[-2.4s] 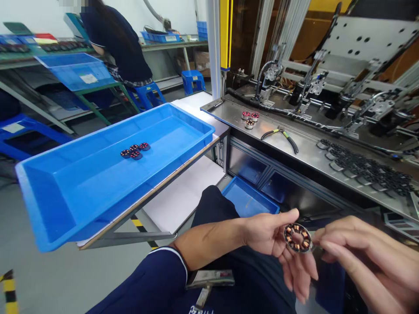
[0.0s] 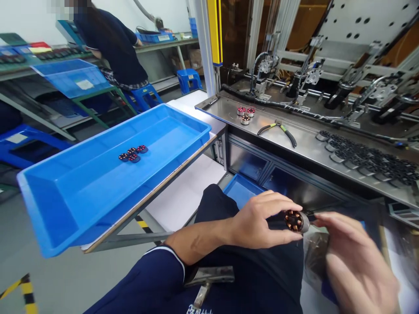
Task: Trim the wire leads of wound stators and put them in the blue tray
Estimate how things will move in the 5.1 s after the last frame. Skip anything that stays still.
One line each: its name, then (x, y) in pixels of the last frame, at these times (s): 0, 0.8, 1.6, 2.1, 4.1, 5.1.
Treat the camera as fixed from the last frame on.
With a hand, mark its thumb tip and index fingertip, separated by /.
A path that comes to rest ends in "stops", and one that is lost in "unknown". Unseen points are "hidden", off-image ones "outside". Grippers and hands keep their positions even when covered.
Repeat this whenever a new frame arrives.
copper-wound stator: (297, 222) (291, 231) (284, 219) (283, 216) (262, 202) (263, 208)
green-handled cutting pliers: (277, 127) (277, 127) (277, 127) (277, 127) (265, 250) (277, 239)
left hand: (307, 242)/(305, 212) (293, 243)/(306, 231) (292, 240)/(294, 213) (292, 236)/(292, 210) (266, 217)/(267, 197) (269, 224)/(272, 213)
right hand: (321, 244)/(324, 221) (324, 237)/(323, 232) (304, 239)/(295, 235) (311, 230)/(309, 236) (256, 287)/(262, 253) (276, 250)/(276, 226)

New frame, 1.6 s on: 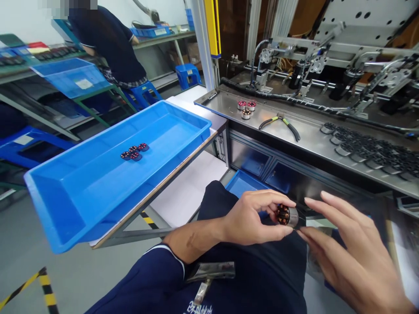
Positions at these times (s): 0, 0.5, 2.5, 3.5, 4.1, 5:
copper-wound stator: (287, 215) (287, 213) (265, 199) (266, 204) (269, 208) (271, 217)
green-handled cutting pliers: (280, 121) (280, 121) (268, 245) (280, 235) (283, 234) (284, 238)
left hand: (296, 236)/(297, 210) (296, 233)/(296, 206) (269, 213)/(270, 193) (272, 221)/(275, 210) (274, 226)/(278, 216) (281, 238)/(279, 210)
right hand: (309, 235)/(299, 231) (316, 226)/(314, 232) (260, 282)/(265, 248) (280, 246)/(279, 223) (283, 246)/(285, 222) (283, 248)/(283, 223)

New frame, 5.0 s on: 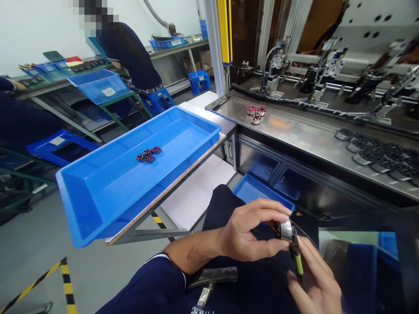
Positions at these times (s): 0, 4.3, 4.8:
copper-wound stator: (283, 229) (141, 162) (141, 162)
green-handled cutting pliers: (297, 254) (295, 127) (295, 127)
left hand: (293, 254)/(292, 222) (244, 121)/(242, 112) (256, 113)/(254, 109)

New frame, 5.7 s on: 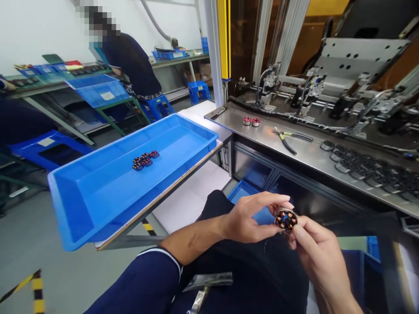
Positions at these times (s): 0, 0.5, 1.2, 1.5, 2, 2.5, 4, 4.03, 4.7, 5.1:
copper-wound stator: (285, 220) (283, 220) (285, 217) (285, 226) (281, 218) (283, 221) (279, 229) stops
left hand: (285, 233)/(292, 200) (287, 244)/(285, 195) (285, 237)/(284, 195) (288, 251)/(291, 208) (283, 239)/(287, 211) (287, 244)/(292, 215) (283, 242)/(289, 223) (283, 242)/(288, 223) (284, 249)/(292, 226) (280, 251)/(289, 230)
right hand: (291, 223)/(289, 241) (291, 294)/(283, 283) (305, 254)/(288, 247) (296, 235)/(299, 255) (298, 258)/(300, 259) (295, 234)/(297, 243) (297, 223)/(294, 229) (298, 222)/(294, 228) (293, 240)/(295, 242) (291, 247)/(294, 240)

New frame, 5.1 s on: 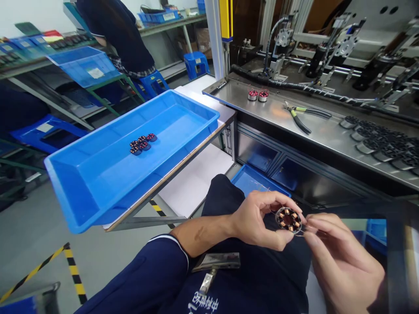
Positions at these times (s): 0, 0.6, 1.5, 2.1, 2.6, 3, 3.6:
copper-wound stator: (289, 220) (292, 223) (301, 228) (302, 219) (303, 231) (307, 223) (302, 222)
left hand: (289, 241)/(302, 219) (296, 246)/(305, 221) (317, 256)/(315, 221) (298, 226)/(315, 215) (294, 235)/(296, 218) (308, 258)/(301, 221) (309, 248)/(309, 216)
right hand: (301, 236)/(306, 229) (298, 241)/(311, 224) (311, 236)/(312, 240) (315, 227)/(313, 233) (321, 236)/(316, 239) (321, 232)/(317, 241) (308, 217)/(303, 230)

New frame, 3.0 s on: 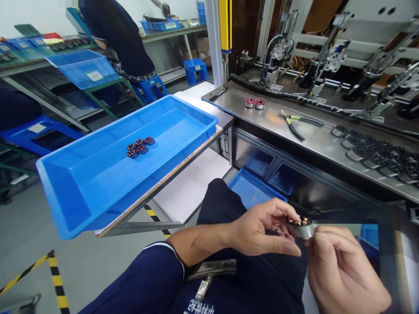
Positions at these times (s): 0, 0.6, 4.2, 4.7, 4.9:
copper-wound stator: (301, 227) (296, 226) (290, 217) (294, 206) (292, 199)
left hand: (301, 262)/(296, 225) (302, 252)/(303, 220) (286, 195)/(308, 242) (302, 227)/(290, 200) (296, 218)/(286, 195)
right hand: (314, 236)/(310, 244) (302, 221)/(297, 234) (319, 228)/(313, 231) (324, 214)/(321, 219) (303, 212)/(300, 230)

